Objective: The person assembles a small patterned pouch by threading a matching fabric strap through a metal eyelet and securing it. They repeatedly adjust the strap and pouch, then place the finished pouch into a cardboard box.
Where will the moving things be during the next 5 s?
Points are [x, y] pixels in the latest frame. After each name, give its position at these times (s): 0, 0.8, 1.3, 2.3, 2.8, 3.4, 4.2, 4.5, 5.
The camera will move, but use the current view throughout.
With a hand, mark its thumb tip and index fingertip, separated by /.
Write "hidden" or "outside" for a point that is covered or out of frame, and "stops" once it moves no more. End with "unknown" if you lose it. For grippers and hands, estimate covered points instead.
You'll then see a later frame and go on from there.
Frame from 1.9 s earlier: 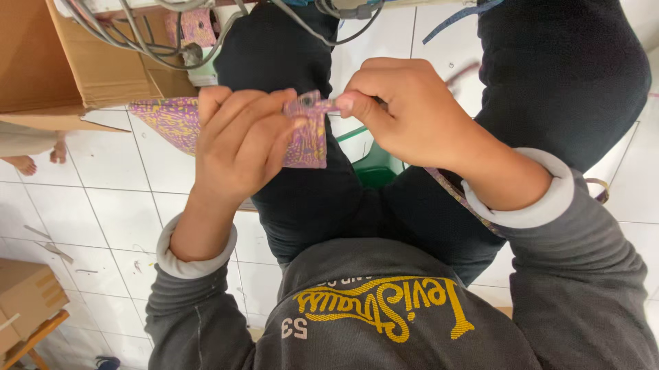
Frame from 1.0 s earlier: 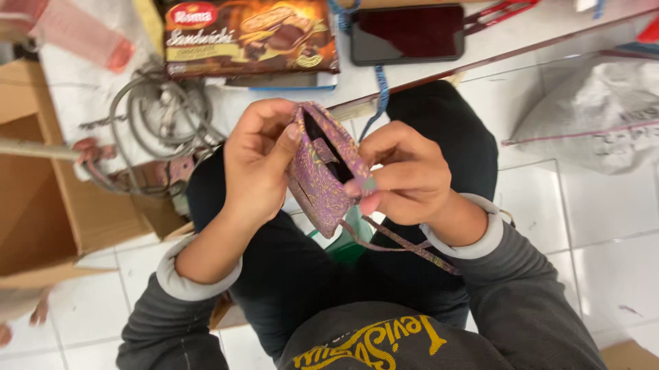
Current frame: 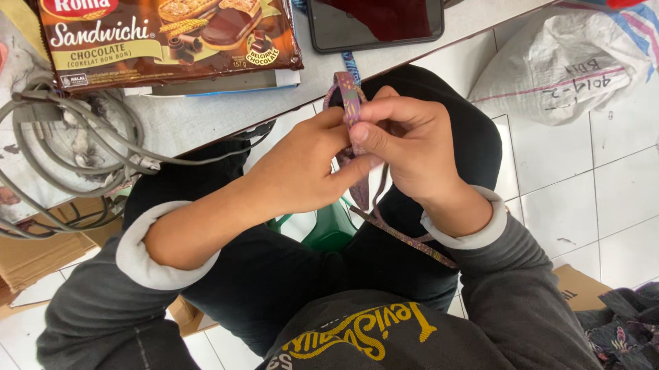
purple patterned fabric pouch with strap: [352, 149] [319, 128] [294, 219] [279, 221] [314, 224] [258, 213] [286, 222] [289, 222] [297, 211]
left hand: [375, 167]/[373, 147] [330, 156]/[324, 166] [290, 223]/[310, 232] [238, 235]/[267, 231] [296, 248]/[306, 243] [218, 234]/[236, 236] [200, 245]/[270, 232] [277, 251]/[292, 229] [283, 238]/[290, 238]
right hand: [359, 132]/[353, 121] [331, 181]/[346, 173] [312, 254]/[321, 245] [327, 269]/[322, 255] [308, 259]/[315, 265] [484, 272]/[493, 281] [283, 253]/[290, 258] [296, 238]/[304, 245] [300, 245]/[313, 241]

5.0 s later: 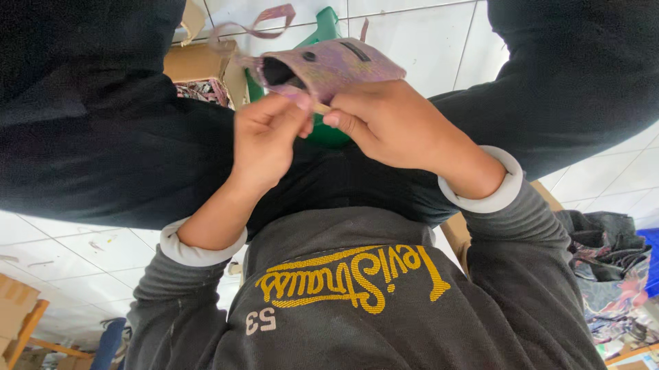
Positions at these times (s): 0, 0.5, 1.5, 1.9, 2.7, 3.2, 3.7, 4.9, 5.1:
purple patterned fabric pouch with strap: [329, 67] [314, 57] [339, 73] [305, 61] [324, 67] [320, 67] [323, 72] [541, 216] hidden
left hand: [302, 102]/[310, 104] [240, 93]/[276, 86] [324, 148]/[320, 110] [253, 99]/[265, 124] [283, 106]/[289, 109] [276, 104]/[291, 118] [297, 111]/[302, 106] unknown
right hand: [332, 121]/[348, 118] [386, 107]/[389, 108] [330, 110]/[344, 117] [349, 111]/[355, 108] [352, 103]/[353, 103] [343, 112]/[345, 106] [329, 115]/[333, 103] unknown

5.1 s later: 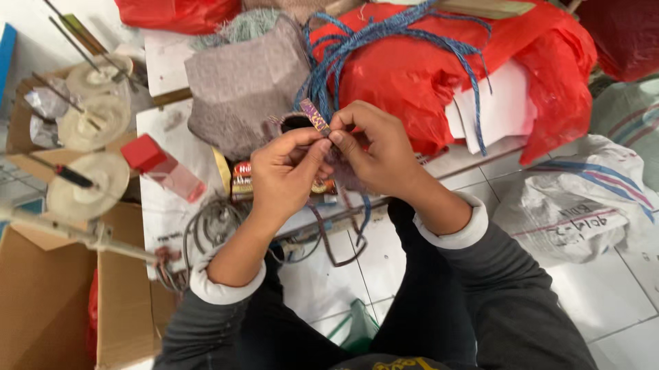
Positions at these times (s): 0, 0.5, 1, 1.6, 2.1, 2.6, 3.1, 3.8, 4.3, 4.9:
purple patterned fabric pouch with strap: [324, 149] [299, 138] [295, 136] [302, 152] [299, 144] [299, 138] [300, 136] [289, 129] stops
left hand: [326, 142]/[325, 134] [298, 140]/[297, 134] [305, 149]/[303, 142] [304, 162]/[302, 155] [304, 161]/[298, 157] [295, 151]/[299, 143] [286, 149]/[284, 145] [286, 150]/[282, 143] [296, 153]/[282, 145] [291, 154]/[280, 148]
right hand: [335, 134]/[338, 131] [307, 130]/[306, 129] [312, 136]/[310, 136] [315, 154]/[317, 151] [309, 152]/[306, 141] [301, 155]/[299, 147] [299, 146]/[297, 140] [294, 142]/[288, 133] [297, 145]/[292, 136] [293, 151]/[296, 141]

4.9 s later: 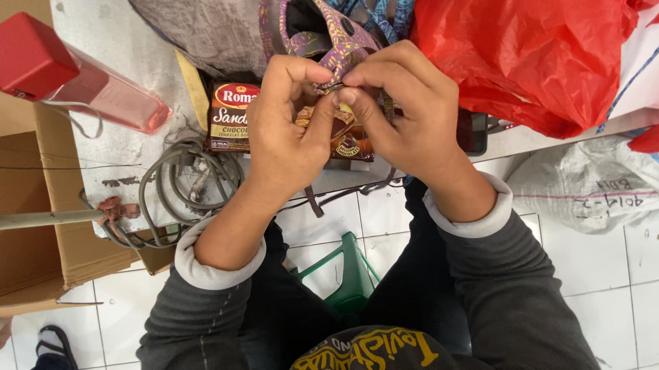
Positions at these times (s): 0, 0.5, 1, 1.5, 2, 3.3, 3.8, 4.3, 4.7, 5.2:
purple patterned fabric pouch with strap: [338, 49] [341, 55] [343, 55] [345, 57] [341, 60] [346, 62] [345, 68] [346, 83] [350, 75] [354, 67]
left hand: [335, 91]/[319, 79] [341, 96]/[331, 71] [345, 100]/[341, 87] [339, 106]/[315, 109] [336, 95]/[315, 86] [339, 106]/[331, 90] [342, 104]/[343, 94] [340, 118]/[327, 113] [339, 120]/[322, 118] [331, 102]/[307, 115]
right hand: [342, 93]/[355, 77] [356, 81]/[366, 87] [366, 89]/[362, 84] [353, 89]/[351, 82] [334, 99]/[350, 83] [355, 95]/[363, 83] [355, 105]/[370, 100] [361, 116]/[367, 115] [345, 116]/[370, 105] [346, 99]/[356, 90]

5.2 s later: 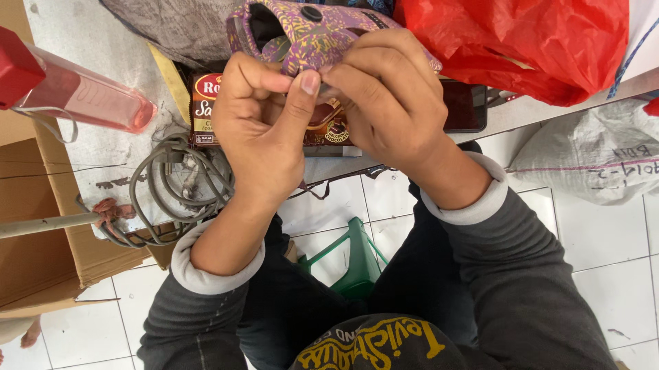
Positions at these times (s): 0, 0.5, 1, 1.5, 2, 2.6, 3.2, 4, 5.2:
purple patterned fabric pouch with strap: [329, 37] [316, 37] [317, 37] [320, 41] [324, 39] [313, 41] [338, 60] [308, 188] [324, 214]
left hand: [310, 78]/[286, 95] [312, 81]/[287, 94] [314, 87]/[290, 99] [319, 77]/[285, 70] [312, 71]/[296, 67] [311, 77]/[286, 58] [311, 76]/[304, 63] [294, 157]/[296, 142] [340, 198]/[325, 165]
right hand: [324, 73]/[330, 61] [319, 59]/[328, 49] [330, 66]/[322, 57] [332, 67]/[334, 59] [335, 63]/[336, 51] [327, 74]/[327, 61] [327, 102]/[341, 47] [365, 136]/[361, 118] [355, 201]/[345, 156]

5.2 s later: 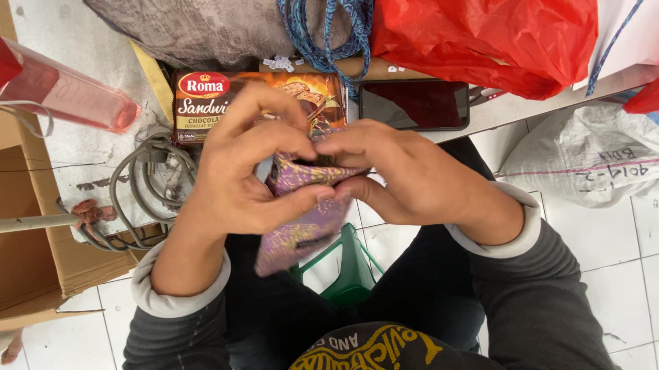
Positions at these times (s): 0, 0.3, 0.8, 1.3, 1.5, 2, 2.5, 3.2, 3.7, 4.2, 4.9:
purple patterned fabric pouch with strap: [304, 206] [341, 191] [323, 203] [313, 209] [324, 172] [330, 181] [358, 253] [323, 255] [331, 231] [340, 215] [356, 272]
left hand: [319, 189]/[303, 154] [345, 189]/[343, 152] [315, 192]/[310, 180] [328, 187]/[306, 146] [333, 172]/[322, 136] [342, 184]/[329, 135] [357, 206]/[354, 182] [360, 216]/[359, 161] [347, 210]/[341, 194] [369, 231]/[337, 204] [370, 280]/[338, 266]
right hand: [336, 195]/[324, 147] [351, 192]/[361, 143] [381, 153]/[348, 130] [370, 163]/[359, 143] [355, 209]/[336, 153] [353, 180]/[343, 147] [364, 199]/[381, 172] [397, 279]/[370, 176] [384, 182]/[388, 157] [362, 195]/[377, 157] [355, 235]/[346, 209]

